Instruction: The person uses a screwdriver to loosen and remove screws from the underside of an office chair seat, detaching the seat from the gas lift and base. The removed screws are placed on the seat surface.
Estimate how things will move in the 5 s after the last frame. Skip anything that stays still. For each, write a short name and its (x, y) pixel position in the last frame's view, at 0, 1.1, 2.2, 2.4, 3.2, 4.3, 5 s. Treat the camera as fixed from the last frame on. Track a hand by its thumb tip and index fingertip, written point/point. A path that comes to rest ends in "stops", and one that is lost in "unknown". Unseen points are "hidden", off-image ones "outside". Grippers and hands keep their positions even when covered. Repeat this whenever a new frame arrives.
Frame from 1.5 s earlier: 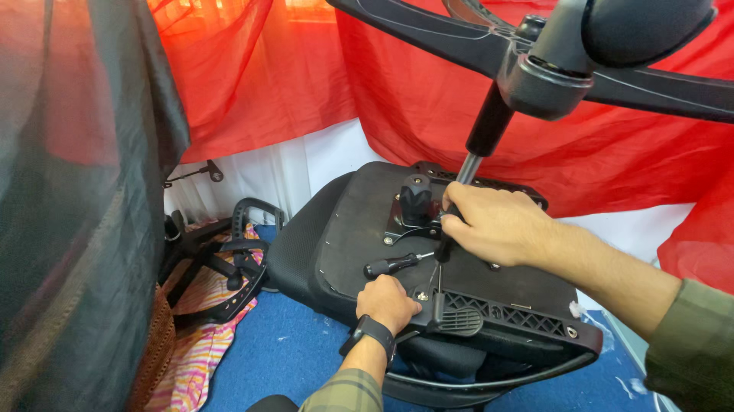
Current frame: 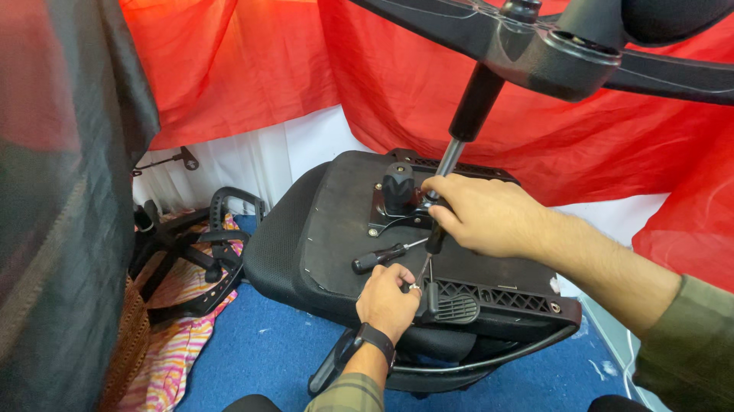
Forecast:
left hand: (418, 290)/(411, 282) (419, 289)/(410, 282) (416, 288)/(413, 279) (415, 287)/(412, 280) (418, 284)/(413, 280) (409, 277)/(410, 278) (410, 279)/(411, 278)
right hand: (427, 210)/(425, 192) (438, 218)/(433, 200) (434, 223)/(442, 206) (440, 211)/(455, 207) (416, 216)/(443, 212) (428, 200)/(438, 191) (421, 208)/(418, 189)

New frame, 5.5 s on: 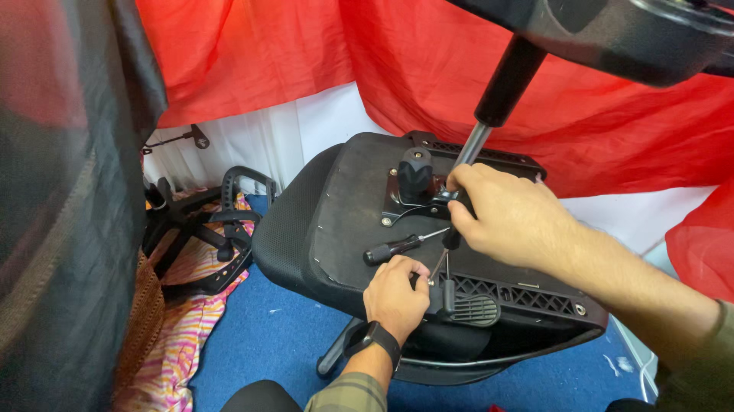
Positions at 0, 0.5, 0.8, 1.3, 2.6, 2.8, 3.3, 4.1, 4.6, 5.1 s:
right hand: (448, 205)/(454, 188) (456, 210)/(461, 192) (450, 214)/(461, 197) (457, 215)/(469, 204) (458, 213)/(454, 191) (456, 217)/(472, 205) (471, 210)/(485, 204) (461, 221)/(460, 202) (439, 217)/(464, 190) (458, 215)/(473, 202)

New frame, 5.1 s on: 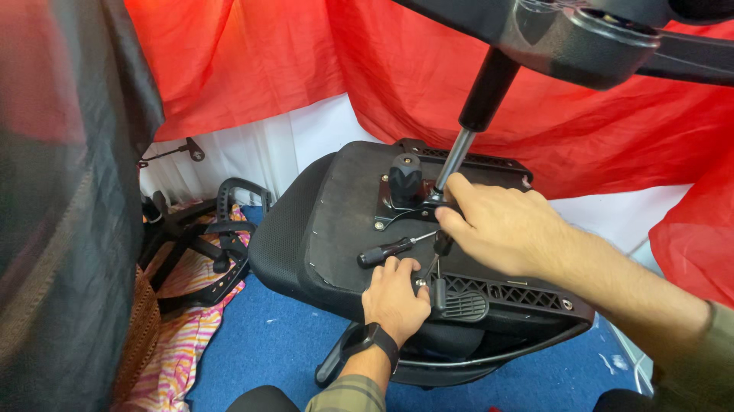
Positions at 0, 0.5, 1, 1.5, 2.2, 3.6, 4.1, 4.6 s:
long black-handled screwdriver: (444, 241) (460, 239) (450, 236) (448, 245) (449, 236) (460, 240) (455, 241) (465, 239)
left hand: (425, 289)/(417, 269) (426, 293)/(420, 268) (429, 292)/(421, 270) (430, 291)/(421, 273) (434, 288)/(424, 273) (435, 295)/(420, 272) stops
right hand: (449, 216)/(463, 204) (463, 212)/(495, 214) (449, 218)/(466, 203) (449, 228)/(474, 222) (443, 205)/(451, 181) (463, 214)/(472, 200) (454, 219)/(470, 200) (475, 217)/(484, 194)

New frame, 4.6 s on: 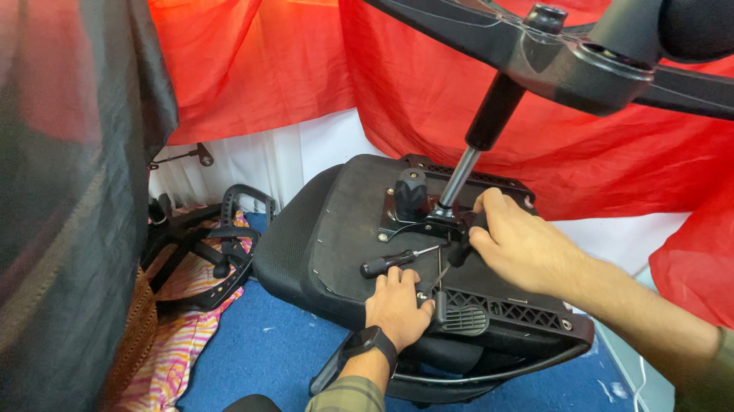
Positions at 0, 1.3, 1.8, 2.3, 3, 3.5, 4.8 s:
long black-handled screwdriver: (460, 250) (442, 259) stops
right hand: (470, 229)/(480, 208) (438, 240)/(461, 227) (440, 241)/(464, 227) (435, 237)/(446, 219) (434, 246)/(459, 231) (437, 240)/(470, 233) (430, 236)/(457, 229)

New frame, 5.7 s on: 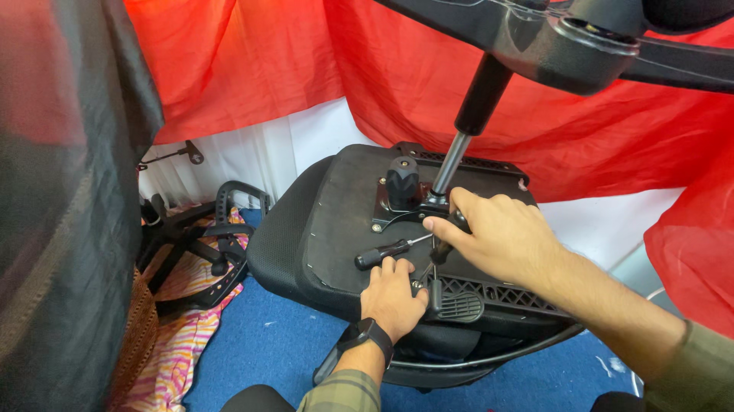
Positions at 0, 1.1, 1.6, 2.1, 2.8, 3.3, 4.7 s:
right hand: (439, 229)/(468, 226) (438, 222)/(457, 209) (426, 224)/(446, 214) (436, 220)/(460, 213) (434, 231)/(466, 217) (456, 235)/(456, 210) (419, 217)/(449, 198)

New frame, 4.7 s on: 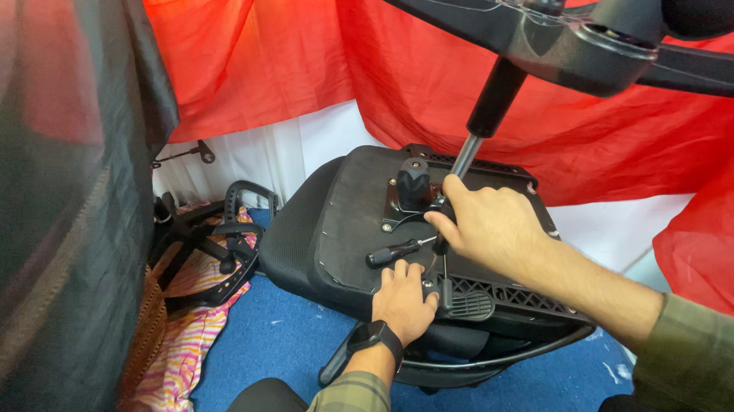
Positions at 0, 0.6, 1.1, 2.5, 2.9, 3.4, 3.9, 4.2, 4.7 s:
long black-handled screwdriver: (442, 244) (485, 236) (569, 267) (563, 309) (541, 298) (534, 305) stops
left hand: (437, 297)/(422, 272) (429, 296)/(420, 274) (484, 270)/(482, 262) (481, 296)/(475, 285) (495, 292)/(488, 282) (496, 300)/(491, 283) (494, 301)/(490, 281) (499, 289)/(498, 283) (533, 312)/(526, 303)
right hand: (431, 217)/(460, 199) (492, 226)/(514, 216) (583, 292)/(560, 278) (561, 343)/(568, 315) (538, 337)/(546, 317) (531, 341)/(544, 321) (527, 343)/(545, 325) (522, 347)/(544, 327) (531, 334)/(539, 326)

